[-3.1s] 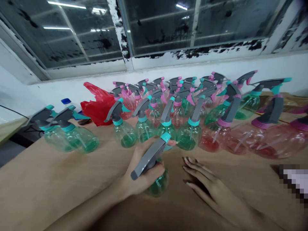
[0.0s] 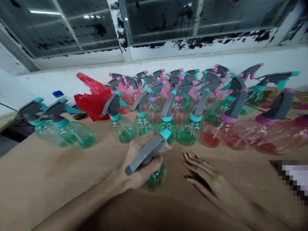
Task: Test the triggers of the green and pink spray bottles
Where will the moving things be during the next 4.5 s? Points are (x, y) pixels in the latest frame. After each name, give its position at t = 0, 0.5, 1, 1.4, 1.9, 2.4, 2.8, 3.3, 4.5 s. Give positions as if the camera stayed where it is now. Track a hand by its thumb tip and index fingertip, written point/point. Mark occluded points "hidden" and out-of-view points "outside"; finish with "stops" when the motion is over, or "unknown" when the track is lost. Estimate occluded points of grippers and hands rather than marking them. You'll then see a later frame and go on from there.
green spray bottle with grey and teal trigger: (153, 165) (154, 161) (154, 162) (153, 162) (154, 161) (154, 161) (154, 162) (154, 159) (138, 166)
left hand: (159, 158)/(168, 152) (162, 153)/(173, 143) (162, 155)/(170, 146) (162, 155)/(170, 148) (161, 152)/(170, 141) (163, 153)/(172, 139) (161, 153)/(170, 144) (161, 150)/(168, 139) (144, 165)/(140, 157)
right hand: (191, 180)/(183, 164) (192, 180)/(183, 164) (192, 180)/(183, 164) (192, 181)/(183, 164) (192, 181)/(183, 163) (192, 181)/(183, 164) (192, 181)/(183, 164) (192, 181)/(183, 164) (181, 155)/(174, 145)

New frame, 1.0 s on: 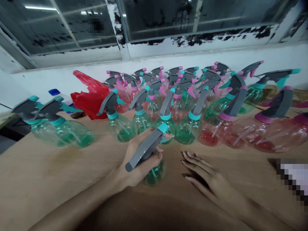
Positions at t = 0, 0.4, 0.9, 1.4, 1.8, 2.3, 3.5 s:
green spray bottle with grey and teal trigger: (152, 161) (151, 162) (151, 160) (152, 160) (151, 161) (151, 159) (135, 166)
left hand: (160, 154)/(168, 145) (160, 154)/(168, 147) (159, 152)/(168, 140) (160, 152)/(170, 138) (158, 153)/(168, 143) (159, 149)/(166, 139) (141, 165)/(138, 156)
right hand: (191, 179)/(182, 163) (191, 180)/(182, 163) (190, 179)/(182, 162) (190, 180)/(182, 163) (190, 180)/(182, 163) (190, 179)/(182, 163) (179, 154)/(172, 144)

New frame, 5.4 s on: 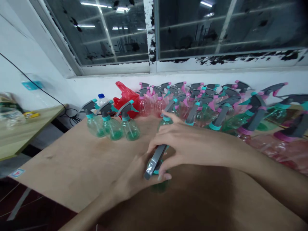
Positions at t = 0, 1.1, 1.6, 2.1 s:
green spray bottle with grey and teal trigger: (158, 171) (180, 166) (180, 156) hidden
left hand: (168, 174)/(165, 153) (188, 158)/(198, 147) (187, 148)/(199, 142) unknown
right hand: (158, 176)/(154, 163) (197, 186)/(193, 169) (199, 183)/(193, 163) (203, 180)/(194, 165)

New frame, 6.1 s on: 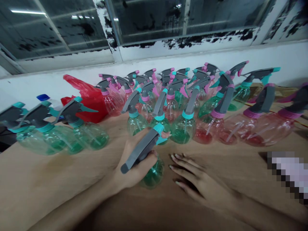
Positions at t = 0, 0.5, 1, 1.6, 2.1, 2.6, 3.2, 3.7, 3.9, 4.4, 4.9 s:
green spray bottle with grey and teal trigger: hidden (149, 162) (149, 162) (149, 162) (149, 163) (149, 163) (149, 163) (148, 163) (149, 163) (105, 155) (110, 131)
right hand: (183, 183)/(170, 168) (181, 183)/(170, 168) (181, 183)/(170, 169) (181, 183)/(170, 169) (181, 183)/(170, 169) (181, 183)/(170, 169) (181, 183)/(170, 169) (181, 184)/(170, 170) (181, 184)/(169, 170) (153, 144)/(147, 142) (125, 117)/(123, 107)

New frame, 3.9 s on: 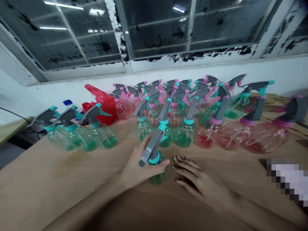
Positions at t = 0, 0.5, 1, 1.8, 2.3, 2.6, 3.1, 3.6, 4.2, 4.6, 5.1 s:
green spray bottle with grey and teal trigger: (155, 160) (118, 152) (122, 132) (122, 129) stops
green spray bottle with grey and teal trigger: (143, 124) (143, 124) (143, 127) (138, 137) (132, 171) (132, 182) (147, 168) (152, 162) stops
left hand: (167, 159)/(163, 136) (124, 148)/(120, 142) (126, 129)/(122, 124) (119, 139)/(108, 125) (137, 175)/(132, 145) (145, 188)/(144, 161) (152, 156)/(162, 141) (157, 151)/(168, 141) (159, 150)/(167, 142) (161, 148)/(167, 137) (160, 149)/(168, 137)
right hand: (183, 182)/(173, 169) (160, 142)/(154, 140) (136, 120)/(134, 112) (127, 133)/(131, 131) (113, 173)/(113, 168) (120, 174)/(109, 154) (180, 169)/(175, 166) (181, 176)/(174, 162) stops

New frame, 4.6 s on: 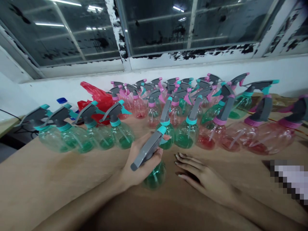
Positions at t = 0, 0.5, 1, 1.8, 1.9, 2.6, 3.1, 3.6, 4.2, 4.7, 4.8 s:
left hand: (162, 150)/(169, 139) (161, 152)/(169, 139) (161, 153)/(168, 148) (161, 150)/(169, 141) (161, 150)/(169, 141) (160, 156)/(169, 150) (160, 152)/(169, 145) (162, 152)/(170, 142) (160, 155)/(170, 148) (160, 152)/(167, 146) (160, 150)/(167, 141)

